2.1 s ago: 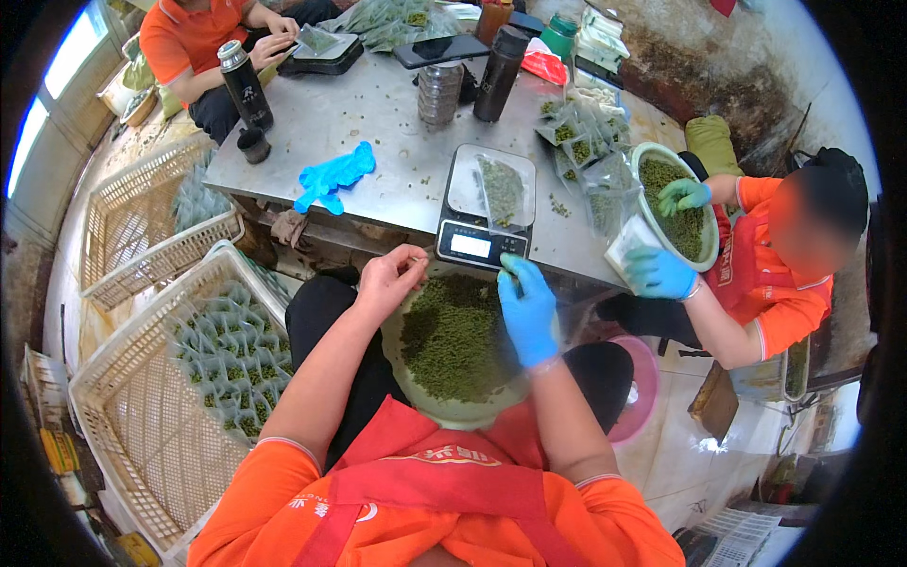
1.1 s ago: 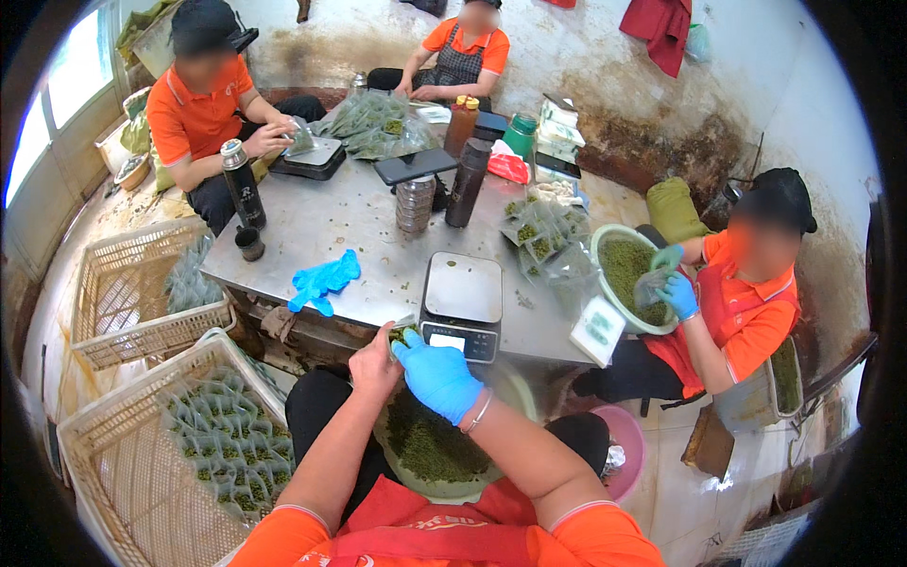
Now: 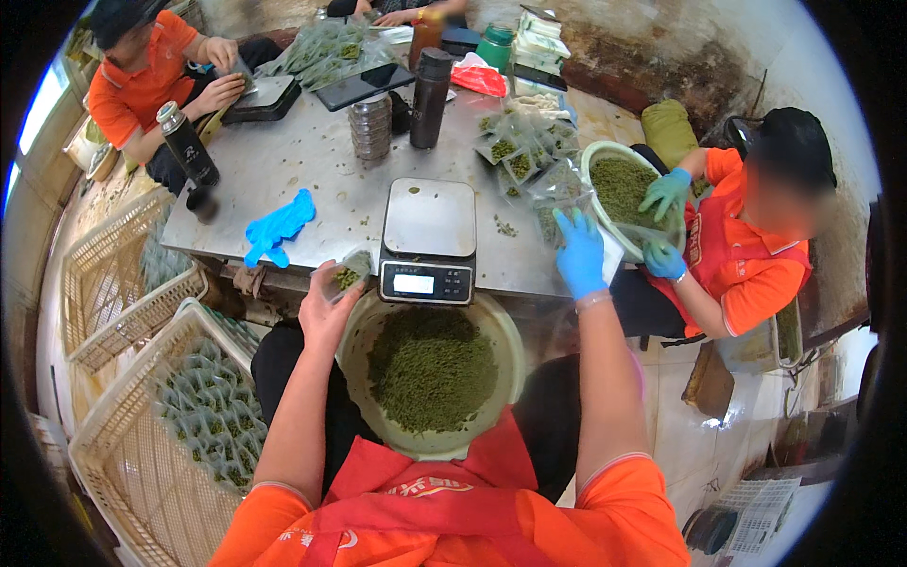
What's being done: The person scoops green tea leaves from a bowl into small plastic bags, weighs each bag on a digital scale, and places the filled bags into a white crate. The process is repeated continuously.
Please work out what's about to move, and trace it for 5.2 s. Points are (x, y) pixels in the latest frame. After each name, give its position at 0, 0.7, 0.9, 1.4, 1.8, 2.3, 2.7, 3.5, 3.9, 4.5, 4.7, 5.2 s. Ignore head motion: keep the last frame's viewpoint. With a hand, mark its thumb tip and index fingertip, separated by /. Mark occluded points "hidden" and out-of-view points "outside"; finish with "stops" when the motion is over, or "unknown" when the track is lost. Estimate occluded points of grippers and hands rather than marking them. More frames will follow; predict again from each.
small clear bag of green tea: (349, 275) (183, 352) (146, 447) (226, 475) (225, 478) hidden hidden hidden hidden hidden hidden hidden
small clear bag of green tea: (560, 213) (426, 230) (426, 230) (426, 230) (426, 230) (426, 230) (431, 230) (373, 275) (365, 271) (351, 269) (350, 270) (270, 307)
small clear bag of green tea: hidden hidden hidden hidden hidden hidden hidden hidden hidden hidden (516, 157) (422, 226)
left hand: (357, 288)/(329, 262) (178, 372)/(176, 352) (145, 452)/(140, 444) (234, 481)/(207, 475) (221, 482)/(207, 482) (200, 457)/(178, 446) (317, 350)/(310, 330) (370, 302)/(356, 264) (363, 303)/(351, 264) (357, 286)/(335, 264) (357, 286)/(328, 265) (261, 314)/(259, 290)
right hand: (567, 239)/(559, 214) (482, 272)/(476, 250) (436, 342)/(426, 322) (421, 406)/(415, 387) (414, 397)/(418, 387) (441, 379)/(437, 373) (426, 283)/(430, 252) (387, 308)/(378, 299) (370, 307)/(362, 298) (501, 194)/(506, 171) (507, 178)/(508, 165) (449, 289)/(433, 264)

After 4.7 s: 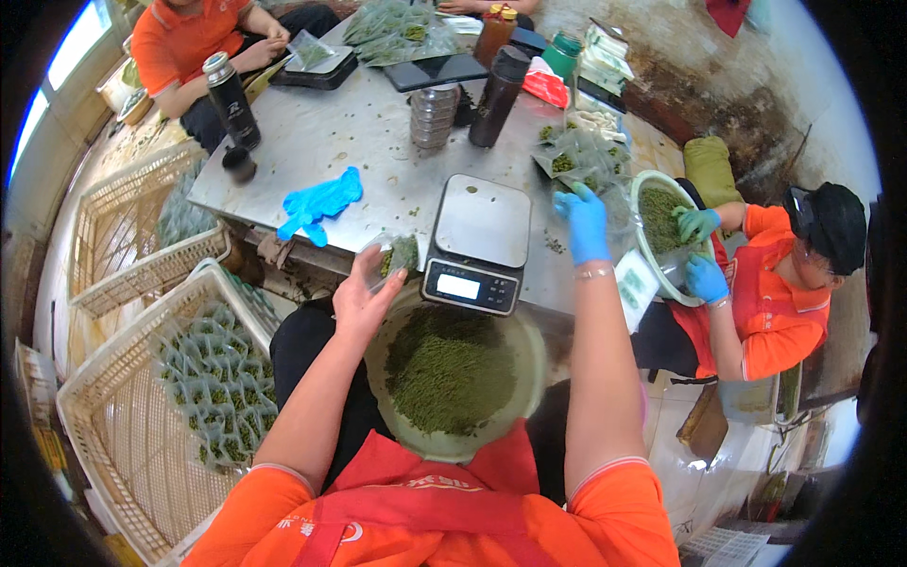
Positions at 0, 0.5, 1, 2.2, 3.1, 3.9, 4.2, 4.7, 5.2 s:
small clear bag of green tea: (398, 258) (308, 283) (164, 433) hidden hidden hidden hidden hidden hidden
small clear bag of green tea: (578, 173) (484, 226) stops
left hand: (402, 275)/(373, 247) (298, 289)/(296, 262) (161, 423)/(158, 424) (439, 397)/(438, 384) (435, 384)/(437, 371) (434, 372)/(440, 366) (431, 376)/(432, 367) (435, 387)/(436, 377) (446, 399)/(453, 361)
right hand: (568, 193)/(569, 180) (497, 296)/(487, 268) (435, 378)/(425, 353) (474, 360)/(482, 333) (489, 277)/(499, 252) (480, 359)/(475, 349) (504, 337)/(501, 325) (481, 284)/(500, 250) (454, 377)/(445, 366)

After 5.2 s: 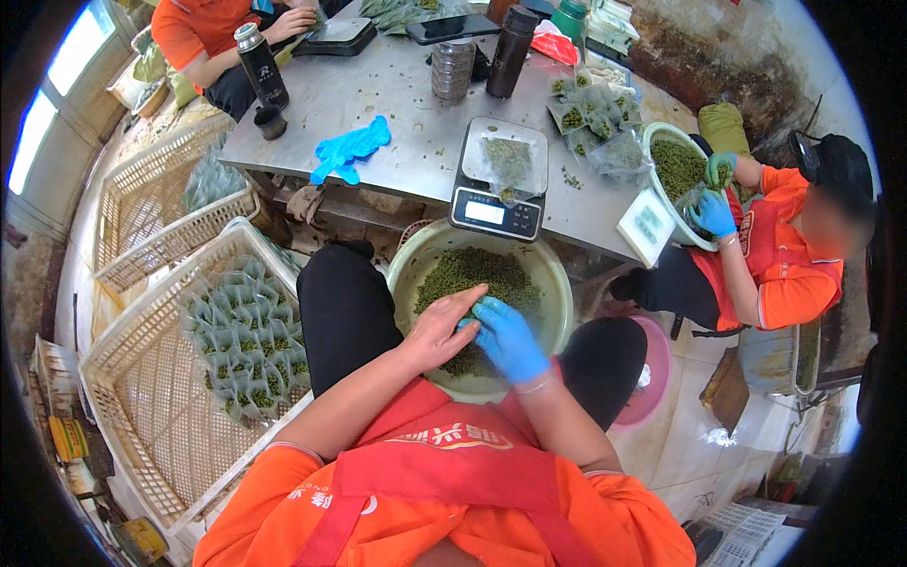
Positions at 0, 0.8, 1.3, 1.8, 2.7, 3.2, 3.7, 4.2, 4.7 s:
small clear bag of green tea: (507, 162) (507, 162) (507, 162) (507, 162) (507, 162) (488, 159) (429, 200) stops
small clear bag of green tea: hidden hidden hidden hidden hidden hidden hidden (572, 113) (556, 126)
left hand: (476, 326)/(482, 286) (431, 244)/(433, 230) (412, 199)/(409, 186) (424, 215)/(424, 205) (434, 244)/(434, 235) (436, 213)/(427, 190) (426, 233)/(417, 190) (438, 223)/(412, 194) (437, 211)/(409, 192)
right hand: (483, 306)/(473, 297) (511, 278)/(503, 264) (510, 217)/(510, 192) (498, 311)/(502, 306) (524, 244)/(522, 227) (493, 187)/(492, 179) (437, 225)/(425, 210) (554, 128)/(555, 117) (547, 153)/(549, 131)

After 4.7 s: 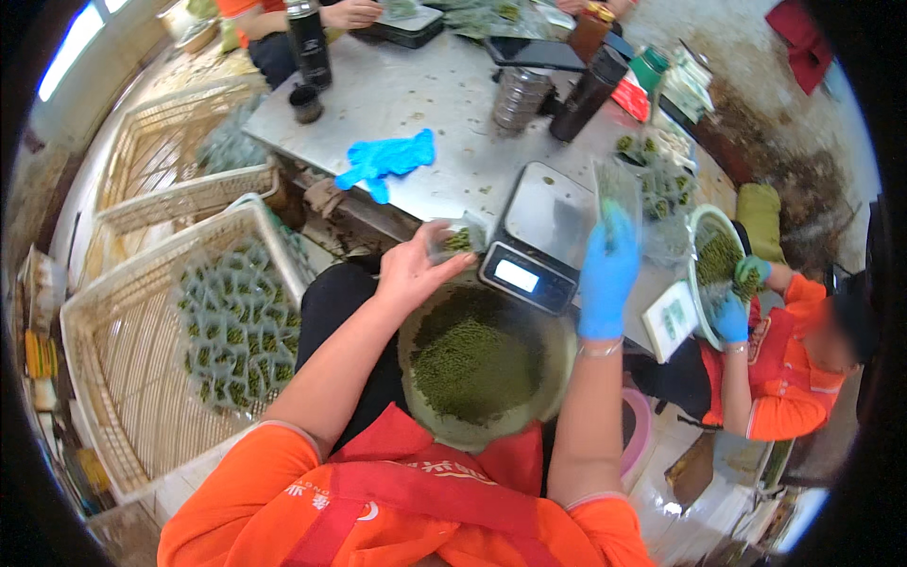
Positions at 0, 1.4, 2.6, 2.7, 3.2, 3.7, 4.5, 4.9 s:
small clear bag of green tea: (616, 196) (565, 228) stops
left hand: (467, 259)/(441, 225) (349, 316)/(352, 298) (483, 357)/(486, 346) (480, 356)/(482, 349) (471, 367)/(469, 354) (518, 304)/(559, 279) (502, 352)/(513, 339) (492, 373)/(493, 365)
right hand: (600, 226)/(608, 201) (471, 369)/(475, 366) (514, 347)/(511, 339) (513, 348)/(510, 340) (548, 340)/(548, 330) (547, 277)/(543, 277) (510, 348)/(508, 344) (513, 357)/(517, 349)

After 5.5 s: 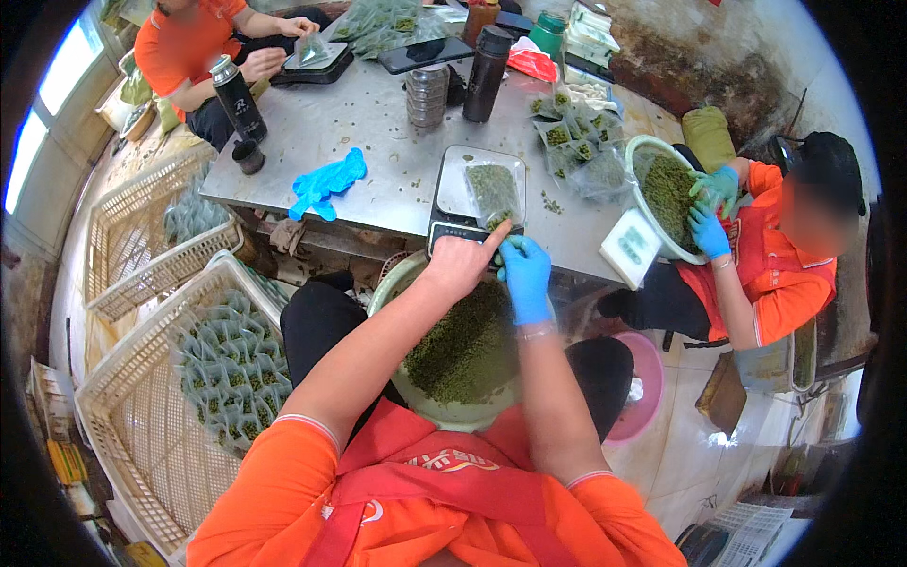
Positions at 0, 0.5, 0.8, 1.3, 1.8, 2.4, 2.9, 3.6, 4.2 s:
left hand: (476, 259)/(506, 223) (470, 256)/(485, 217) (475, 251)/(492, 215) (466, 245)/(489, 217) (478, 241)/(490, 221) (467, 297)/(470, 275) (452, 305)/(454, 295) stops
right hand: (504, 243)/(501, 243) (497, 258)/(506, 240) (493, 238)/(504, 221) (493, 230)/(494, 227) (500, 251)/(499, 250) (500, 279)/(504, 263) (492, 265)/(493, 269) (508, 268)/(503, 247) (494, 276)/(495, 249)

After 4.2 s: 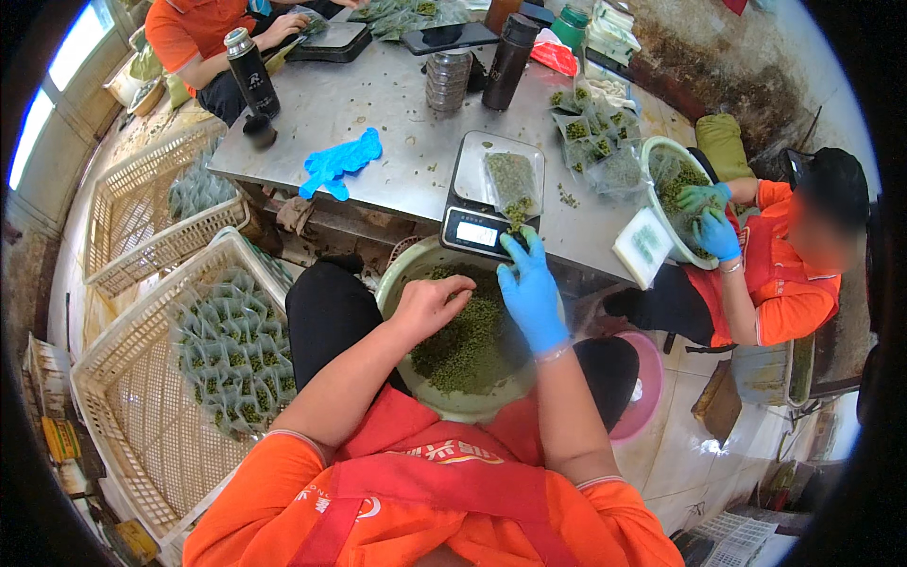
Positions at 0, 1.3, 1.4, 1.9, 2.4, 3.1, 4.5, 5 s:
small clear bag of green tea: (512, 183) (437, 222) (436, 220) (427, 222) (408, 216) (415, 215) (184, 333) (190, 321)
small clear bag of green tea: hidden hidden hidden hidden hidden (570, 140) (506, 178) (506, 178)
left hand: (469, 298)/(470, 285) (423, 240)/(416, 207) (421, 239)/(415, 206) (417, 241)/(411, 208) (418, 231)/(392, 209) (429, 230)/(398, 203) (179, 327)/(171, 325) (187, 313)/(186, 314)
right hand: (508, 266)/(510, 239) (437, 254)/(433, 249) (433, 250)/(431, 247) (433, 250)/(423, 233) (548, 253)/(544, 241) (585, 176)/(587, 151) (468, 328)/(464, 317) (453, 340)/(449, 330)

